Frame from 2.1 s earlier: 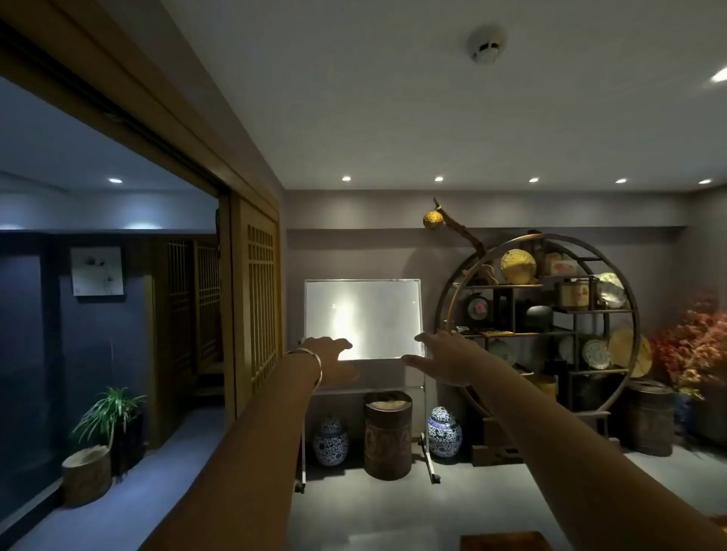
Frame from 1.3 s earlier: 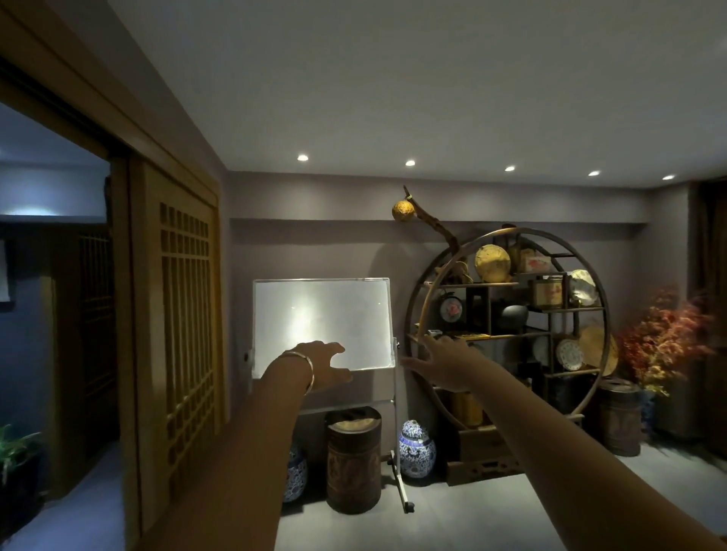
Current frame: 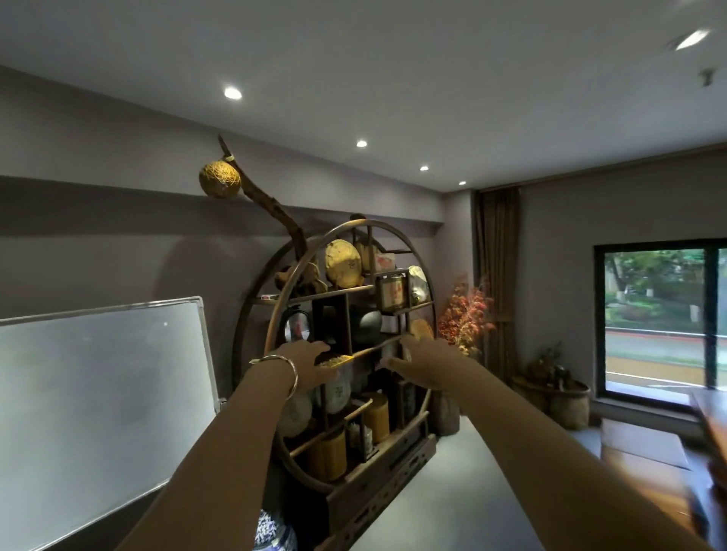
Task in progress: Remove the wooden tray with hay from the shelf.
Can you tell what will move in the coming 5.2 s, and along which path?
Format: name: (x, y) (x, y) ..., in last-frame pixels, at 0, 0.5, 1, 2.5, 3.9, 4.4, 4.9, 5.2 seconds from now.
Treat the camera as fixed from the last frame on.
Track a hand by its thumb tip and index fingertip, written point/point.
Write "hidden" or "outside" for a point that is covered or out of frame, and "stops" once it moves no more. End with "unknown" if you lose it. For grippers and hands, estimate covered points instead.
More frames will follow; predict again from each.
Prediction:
left hand: (338, 372)/(328, 345) (358, 338)/(353, 321) (361, 319)/(355, 310) (322, 354)/(320, 353) (322, 366)/(320, 365) unknown
right hand: (384, 360)/(402, 341) (392, 331)/(405, 325) (388, 314)/(397, 305) (353, 338)/(351, 339) (351, 354)/(350, 359) unknown

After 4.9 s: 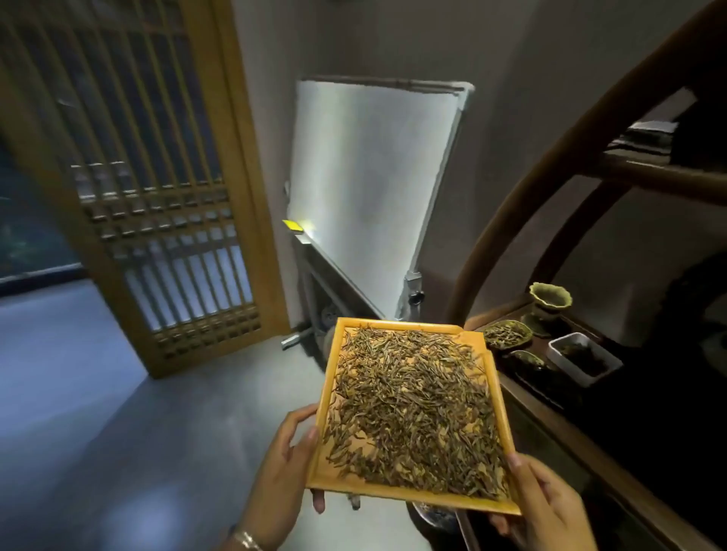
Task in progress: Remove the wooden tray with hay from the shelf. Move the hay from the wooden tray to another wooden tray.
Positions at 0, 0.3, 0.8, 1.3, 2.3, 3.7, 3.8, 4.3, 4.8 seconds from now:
square wooden tray with a notched corner: (370, 436) (278, 409) outside outside hidden hidden hidden hidden hidden
pile of dry hay-like leaves: (367, 437) (275, 411) outside outside hidden hidden hidden hidden hidden

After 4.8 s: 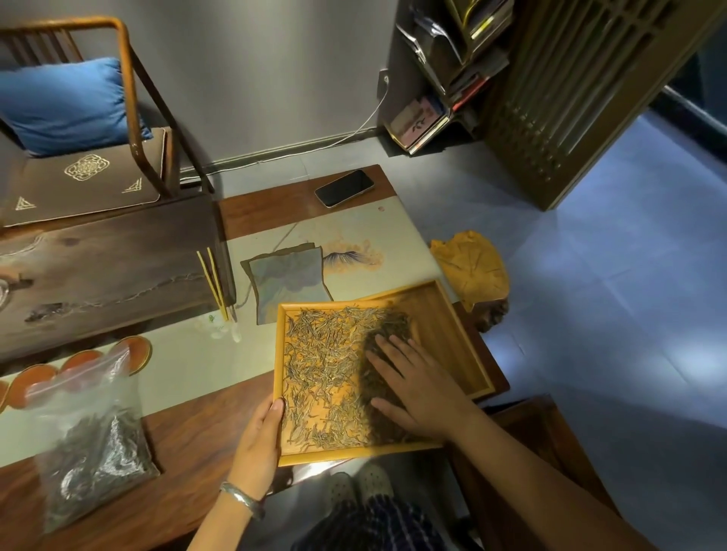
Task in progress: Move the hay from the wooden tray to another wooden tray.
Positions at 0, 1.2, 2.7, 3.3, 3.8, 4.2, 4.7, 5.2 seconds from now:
square wooden tray with a notched corner: (353, 381) (374, 393) (379, 393) (378, 398) (379, 400) (380, 398) (381, 396) (376, 399)
pile of dry hay-like leaves: (346, 376) (370, 392) (378, 394) (379, 389) (385, 387) (390, 380) (409, 347) (399, 327)
left hand: (281, 400)/(299, 396) (308, 430)/(325, 420) (314, 433)/(328, 420) (315, 436)/(333, 426) (315, 438)/(329, 426) (316, 437)/(331, 425) (318, 434)/(333, 421) (307, 437)/(324, 427)
right hand: (372, 395)/(368, 347) (399, 382)/(388, 347) (399, 381)/(387, 343) (419, 451)/(382, 413) (423, 419)/(394, 387) (423, 374)/(407, 349) (348, 434)/(320, 392) (395, 386)/(376, 349)

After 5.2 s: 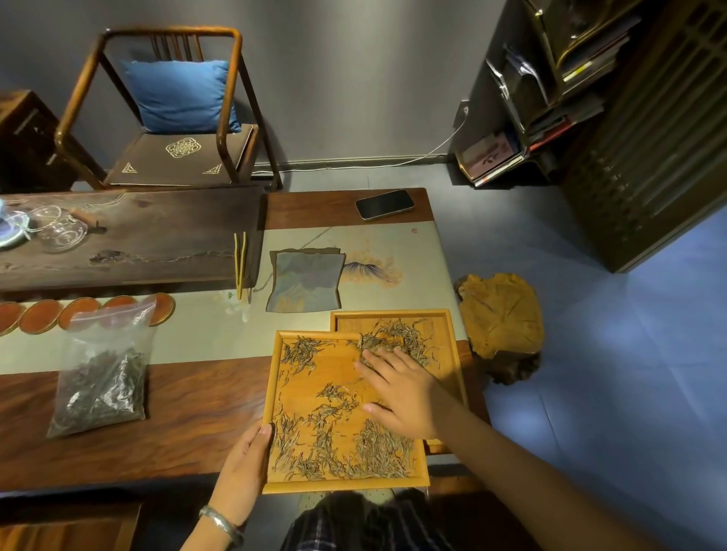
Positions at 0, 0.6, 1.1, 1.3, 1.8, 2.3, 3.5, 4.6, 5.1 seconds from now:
pile of dry hay-like leaves: (386, 347) (395, 360) (399, 351) (401, 346) (409, 345) stops
left hand: (269, 425)/(287, 421) (273, 419)/(293, 414) (278, 422)/(298, 418) (281, 424)/(302, 423) (275, 424)/(295, 423) (276, 423)/(296, 422) (272, 431)/(289, 424) (274, 425)/(290, 424) (277, 424)/(296, 419)
right hand: (364, 402)/(360, 362) (415, 487)/(383, 440) (415, 433)/(397, 392) (413, 419)/(399, 380) (384, 417)/(373, 371) (370, 441)/(354, 397) (356, 411)/(348, 361) (361, 398)/(355, 352) (369, 401)/(365, 356)

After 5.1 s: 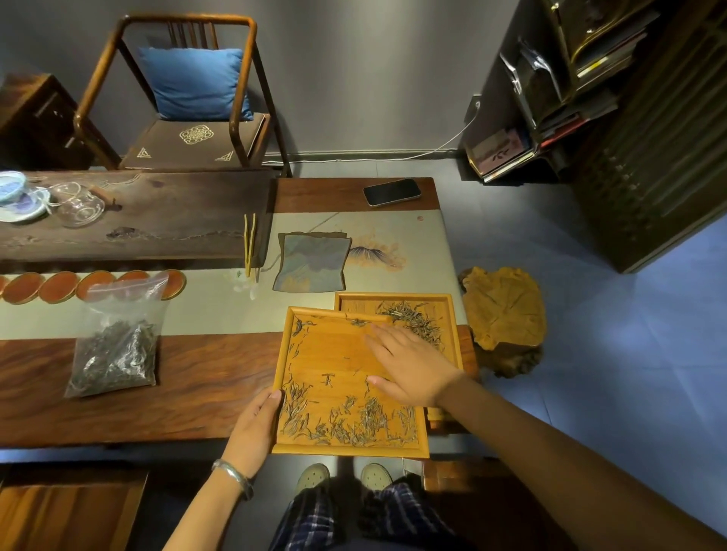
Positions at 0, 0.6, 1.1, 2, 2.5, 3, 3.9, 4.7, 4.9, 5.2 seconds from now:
square wooden tray with a notched corner: (350, 381) (350, 379) (349, 388) (342, 384) (341, 389) (340, 385) (333, 378) (340, 381) (334, 379) (328, 369)
pile of dry hay-like leaves: (412, 323) (389, 347) (377, 337) (376, 339) (376, 324) (381, 318) (362, 295) (373, 287) (380, 293) (380, 293)
left hand: (279, 391)/(298, 389) (280, 391)/(298, 388) (277, 396)/(296, 392) (272, 392)/(290, 388) (270, 401)/(289, 397) (271, 396)/(289, 392) (262, 390)/(282, 387) (269, 389)/(288, 388) (263, 390)/(282, 389) (257, 382)/(276, 378)
right hand: (368, 374)/(366, 332) (304, 392)/(295, 348) (397, 384)/(391, 340) (396, 416)/(386, 368) (405, 384)/(399, 348) (402, 381)/(396, 339) (407, 354)/(403, 336) (399, 363)/(398, 337) (411, 330)/(414, 334) (371, 284)/(369, 279)

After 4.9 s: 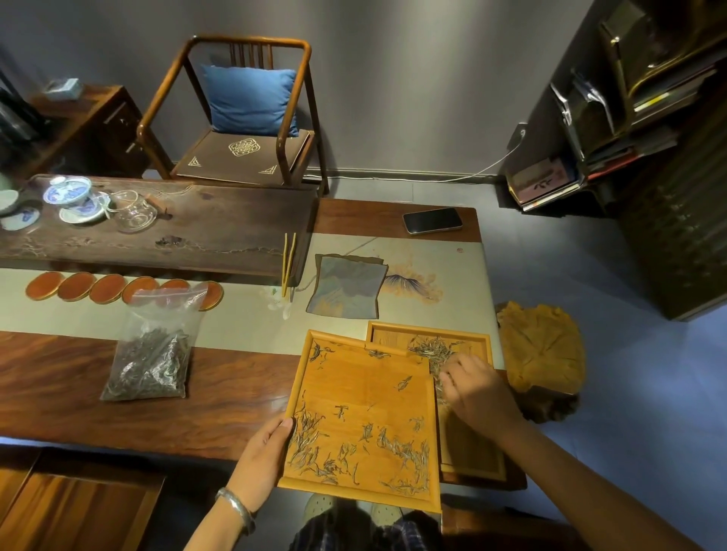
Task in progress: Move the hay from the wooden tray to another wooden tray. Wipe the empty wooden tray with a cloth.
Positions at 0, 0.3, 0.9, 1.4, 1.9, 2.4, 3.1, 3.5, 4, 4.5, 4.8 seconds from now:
square wooden tray with a notched corner: (363, 417) (358, 405) (342, 378) (347, 387) (374, 389) (402, 395) (412, 381) (411, 378) (404, 399) (413, 402) (415, 405)
gray-blue cloth: (346, 287) (346, 287) (346, 287) (338, 284) (426, 261) (450, 379) (385, 404) (366, 398) (433, 364) (371, 352) (383, 341)
left hand: (290, 420)/(309, 421) (285, 411)/(305, 409) (272, 388)/(289, 383) (277, 395)/(295, 391) (299, 391)/(319, 392) (327, 385)/(346, 390) (333, 376)/(355, 380) (336, 377)/(359, 377) (330, 392)/(349, 394) (339, 397)/(358, 398) (341, 397)/(360, 398)
right hand: (447, 373)/(449, 376) (409, 319)/(406, 313) (357, 299)/(359, 259) (354, 280)/(358, 279) (430, 243)/(432, 248) (460, 369)/(447, 329) (376, 410)/(373, 388) (356, 410)/(356, 395) (420, 369)/(424, 361) (362, 357)/(366, 347) (378, 345)/(382, 338)

